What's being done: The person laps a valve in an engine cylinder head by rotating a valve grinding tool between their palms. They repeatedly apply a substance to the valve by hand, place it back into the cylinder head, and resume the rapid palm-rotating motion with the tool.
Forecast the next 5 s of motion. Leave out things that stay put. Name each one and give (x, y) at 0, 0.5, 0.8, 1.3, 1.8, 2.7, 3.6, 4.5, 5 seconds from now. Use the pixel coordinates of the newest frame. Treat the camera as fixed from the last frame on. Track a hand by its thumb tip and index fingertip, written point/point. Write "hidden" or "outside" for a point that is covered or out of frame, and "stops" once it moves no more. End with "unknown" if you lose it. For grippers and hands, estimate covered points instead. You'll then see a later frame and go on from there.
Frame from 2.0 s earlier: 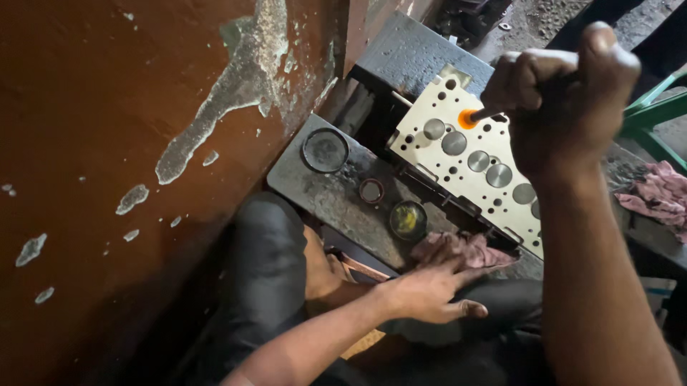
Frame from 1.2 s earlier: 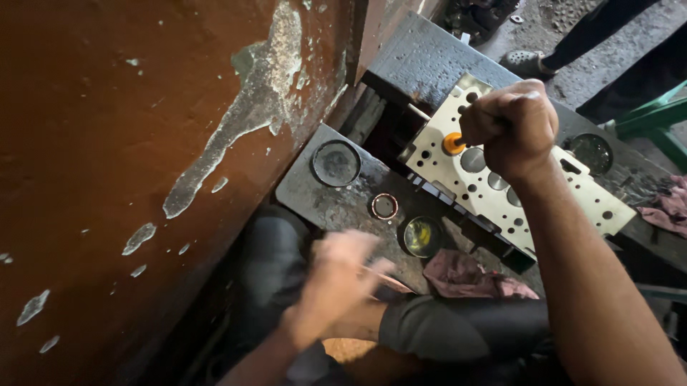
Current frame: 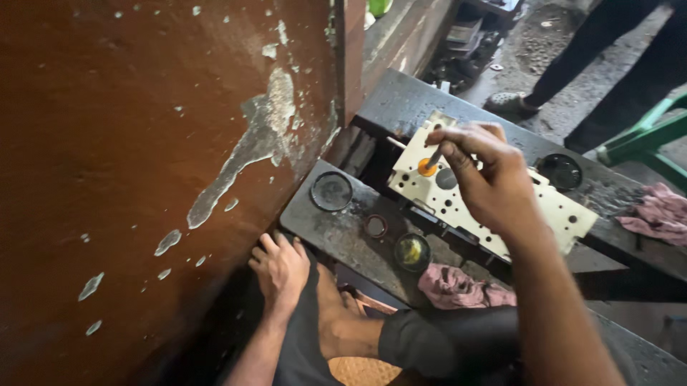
valve grinding stick with orange suction cup: (435, 158) (438, 164) (437, 163) (436, 153) (427, 164) (454, 156) (455, 163) (444, 158) (439, 155)
left hand: (295, 241)/(277, 240) (294, 238)/(272, 233) (294, 240)/(272, 235) (294, 237)/(272, 233) (323, 212)/(308, 197) (494, 213)/(475, 137) (482, 190)/(460, 122) (439, 105)/(448, 78) (446, 111)/(460, 86)
right hand: (440, 149)/(433, 137) (455, 149)/(443, 150) (440, 150)/(448, 147) (423, 156)/(444, 146) (463, 111)/(450, 142) (535, 85)/(530, 72) (481, 116)/(537, 100) (475, 128)/(492, 107) (450, 160)/(457, 137)

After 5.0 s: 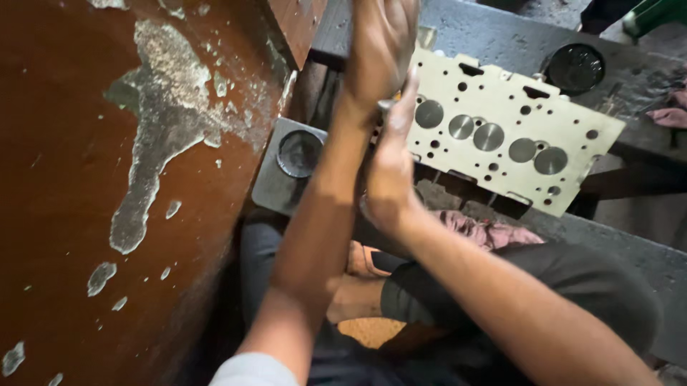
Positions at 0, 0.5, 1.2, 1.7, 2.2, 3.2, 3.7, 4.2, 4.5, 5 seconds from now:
valve grinding stick with orange suction cup: (390, 103) (396, 102) (406, 100) (405, 97) (409, 106) (395, 99) (387, 96) (390, 121) (398, 130) (403, 136)
left hand: (375, 45)/outside (395, 115)/(386, 29) (303, 181)/(310, 141) (318, 134)/(332, 101) (462, 163)/(420, 75) (412, 115)/(399, 49) (411, 84)/(376, 15) (354, 209)/(335, 184) (355, 227)/(349, 185) (354, 232)/(352, 191)
right hand: (407, 105)/(415, 68) (433, 51)/(465, 18) unknown

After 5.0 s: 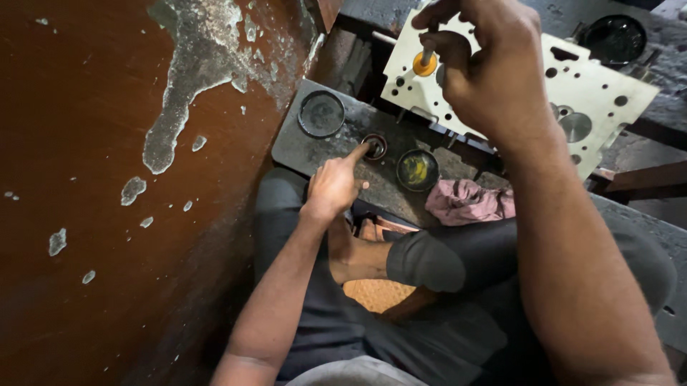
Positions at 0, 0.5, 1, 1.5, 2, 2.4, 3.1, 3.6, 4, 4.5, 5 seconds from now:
valve grinding stick with orange suction cup: (427, 55) (429, 53) (428, 48) (422, 25) (419, 32) (407, 43) (418, 37) (427, 58) (438, 42) (429, 39) (420, 36)
pink rag: (469, 203) (469, 203) (469, 203) (469, 203) (469, 203) (489, 196) (482, 191) stops
left hand: (366, 185)/(366, 144) (366, 184)/(367, 144) (368, 185)/(366, 139) (436, 118)/(407, 68) (439, 147)/(419, 116) (466, 208)/(483, 194) (447, 164)/(418, 123) (474, 42)/outside (451, 36)/outside (455, 29)/outside outside
right hand: (436, 38)/(439, 11) (437, 36)/(437, 19) (424, 27)/outside outside (415, 14)/(421, 6) (398, 23)/(412, 13) outside outside outside (453, 7)/outside outside

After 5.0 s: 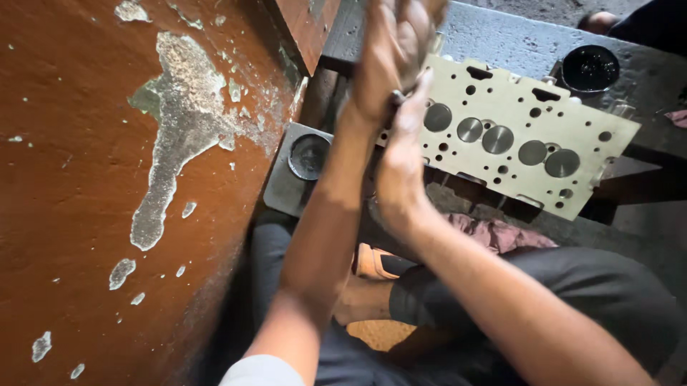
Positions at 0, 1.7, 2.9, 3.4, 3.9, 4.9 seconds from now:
valve grinding stick with orange suction cup: (396, 99) (408, 100) (417, 103) (404, 103) stops
left hand: (390, 58)/(410, 5) (432, 199)/(392, 154) (415, 235)/(399, 209) (431, 251)/(416, 223) (434, 252)/(417, 236) (384, 145)/(388, 103)

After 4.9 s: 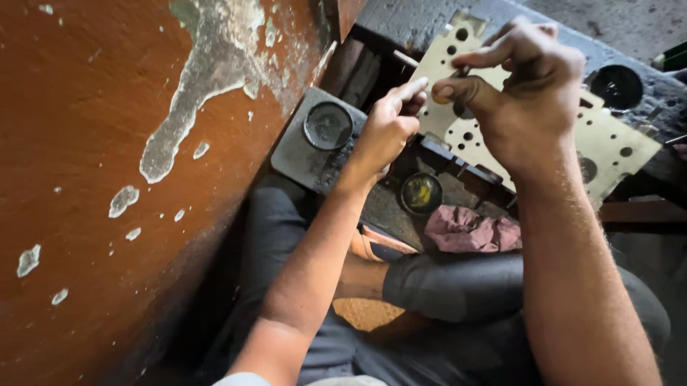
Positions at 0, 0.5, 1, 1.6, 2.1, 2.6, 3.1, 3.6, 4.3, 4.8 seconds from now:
valve grinding stick with orange suction cup: (458, 77) (485, 63) (454, 75) (457, 78) (462, 70) (447, 95) (452, 88) (462, 92) (474, 98) (452, 92)
pink rag: (472, 232) (472, 232) (472, 232) (472, 232) (487, 228) (488, 238) (485, 235) (567, 223) stops
left hand: (415, 124)/(428, 83) (416, 126)/(427, 84) (406, 128)/(428, 88) (414, 142)/(435, 112) (467, 243)/(475, 232) (457, 244)/(469, 233) (450, 250)/(462, 237) outside (540, 125)/(510, 39) (490, 47)/(481, 9)
right hand: (441, 74)/(465, 61) (551, 12)/(534, 25) (458, 67)/(481, 60) (476, 55)/(468, 44) (461, 62)/(449, 55) (465, 72)/(451, 67) (464, 24)/(483, 61) (516, 25)/(476, 13) outside (532, 25)/outside

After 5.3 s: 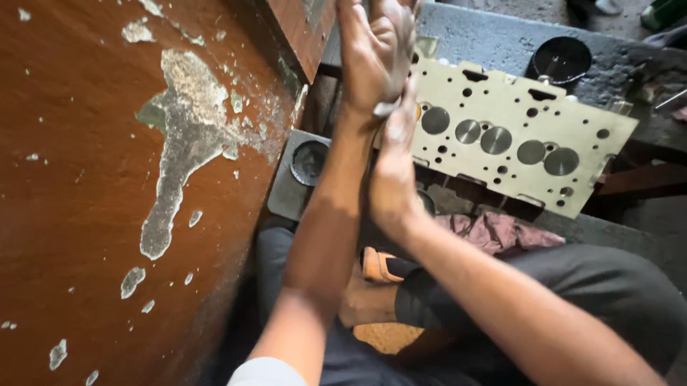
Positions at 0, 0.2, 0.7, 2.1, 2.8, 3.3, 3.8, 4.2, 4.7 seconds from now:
valve grinding stick with orange suction cup: (386, 109) (433, 75) hidden (389, 116) (417, 102) (387, 104) (403, 116) (404, 122) (400, 116)
left hand: (380, 61)/(392, 18) (439, 145)/(402, 73) (395, 109)/(393, 50) (377, 79)/(380, 38) (380, 83)/(398, 50) (389, 75)/(396, 39) (329, 215)/(320, 185) (274, 220)/(282, 217) (269, 214)/(278, 214)
right hand: (438, 92)/(415, 57) (474, 35)/(470, 4) (463, 20)/(438, 33) (424, 100)/(435, 68) (443, 55)/(457, 30) (441, 55)/(429, 51) (426, 48)/(412, 31) (398, 111)/(390, 99) (396, 120)/(398, 106)

